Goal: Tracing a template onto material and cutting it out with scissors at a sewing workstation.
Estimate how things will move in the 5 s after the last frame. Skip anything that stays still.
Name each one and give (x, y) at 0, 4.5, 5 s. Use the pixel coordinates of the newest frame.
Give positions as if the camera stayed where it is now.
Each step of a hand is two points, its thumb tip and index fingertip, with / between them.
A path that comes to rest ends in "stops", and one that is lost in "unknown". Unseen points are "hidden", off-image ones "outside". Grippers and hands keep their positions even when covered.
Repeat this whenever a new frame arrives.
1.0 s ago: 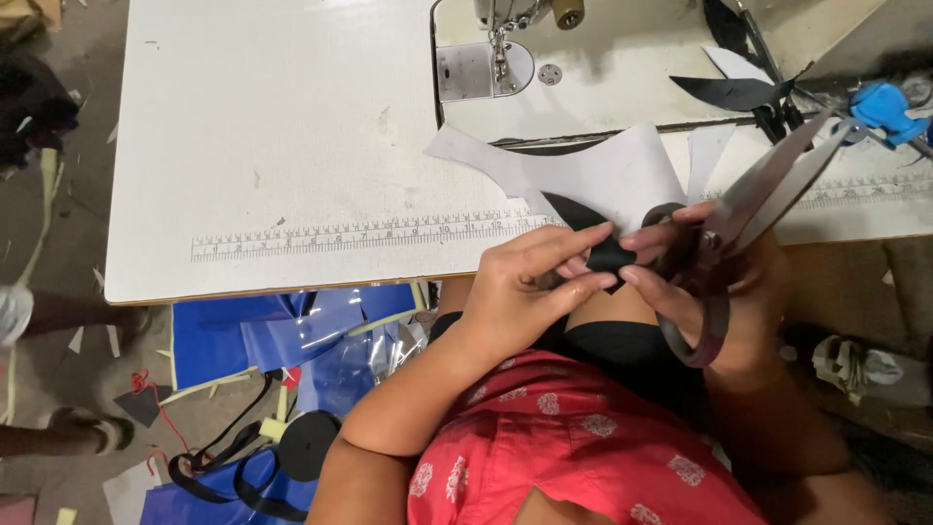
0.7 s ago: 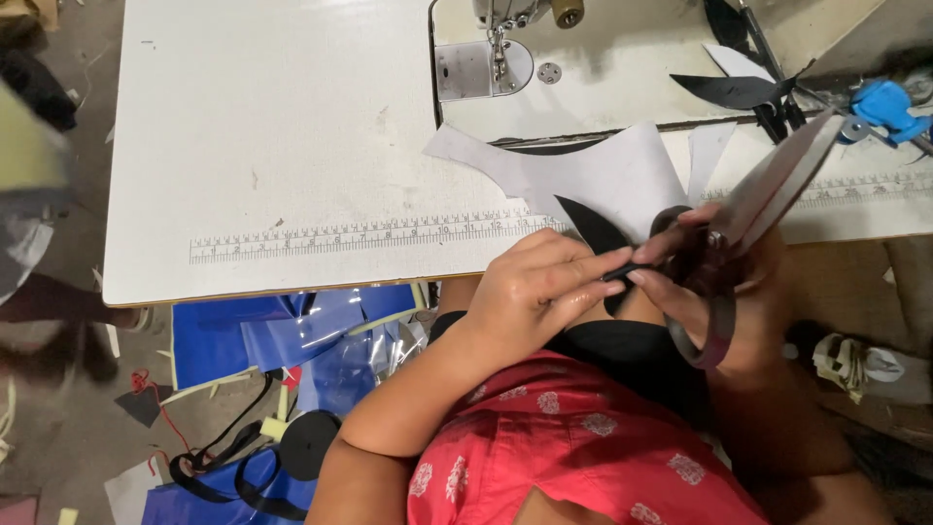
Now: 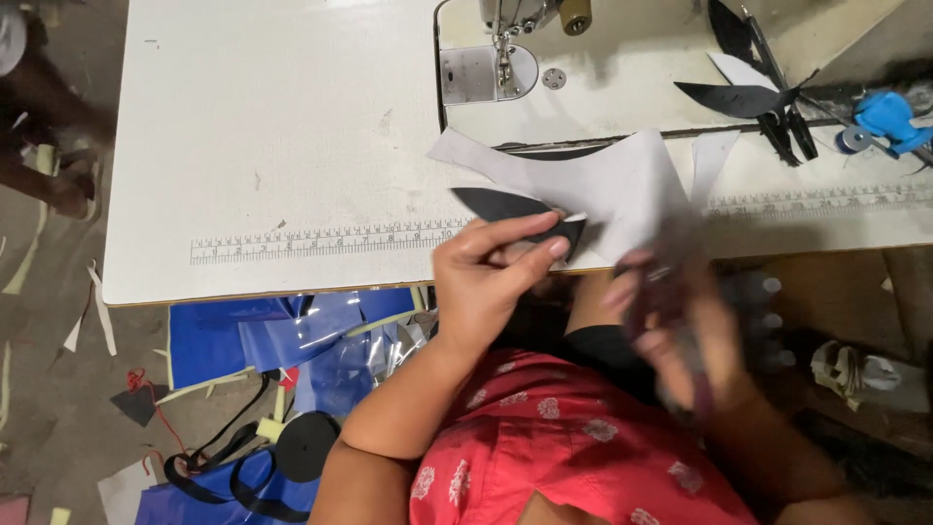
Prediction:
blue vinyl sheet: hidden (341, 277) (271, 358)
black leaf-shaped cutout: (510, 209) hidden (230, 417)
left hand: (562, 250)/(546, 217) (375, 303)/(380, 304) (217, 361)/(163, 323)

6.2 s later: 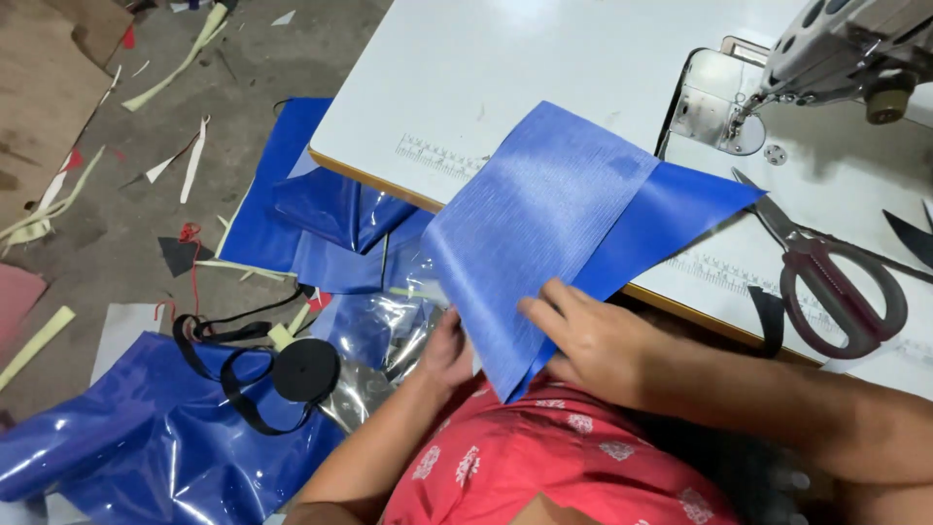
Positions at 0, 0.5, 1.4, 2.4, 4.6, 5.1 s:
blue vinyl sheet: (561, 233) (470, 230) (499, 229) (494, 230) (659, 181) (652, 190)
black leaf-shaped cutout: (325, 312) (295, 308) (321, 310) (309, 310) hidden hidden
left hand: (459, 309)/(493, 305) (372, 280)/(362, 272) (379, 286)/(368, 276) (344, 269)/(345, 288) unknown
right hand: (560, 364)/(526, 303) (538, 159)/(558, 134) (607, 168)/(622, 148) (586, 163)/(559, 123) (764, 169)/(753, 152) (729, 204)/(743, 203)

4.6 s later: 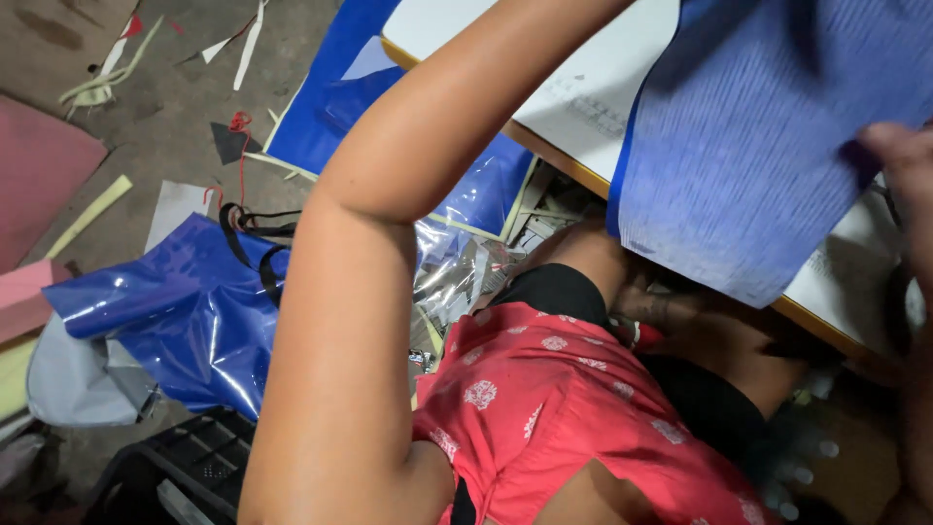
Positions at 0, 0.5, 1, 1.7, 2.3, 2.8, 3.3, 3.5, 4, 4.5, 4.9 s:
blue vinyl sheet: (758, 139) (750, 146) (778, 143) (816, 138) (870, 132) (870, 132) (870, 132) (870, 132) (870, 132) (869, 139) (885, 138)
black leaf-shaped cutout: hidden hidden outside (787, 110) (834, 178) outside (833, 194) (798, 191) (804, 182) (808, 187) (800, 217)
black leaf-shaped cutout: hidden hidden hidden hidden hidden hidden hidden (875, 92) (870, 82) (870, 88) (861, 119)
right hand: (896, 142)/(887, 120) (839, 178)/(856, 180) unknown

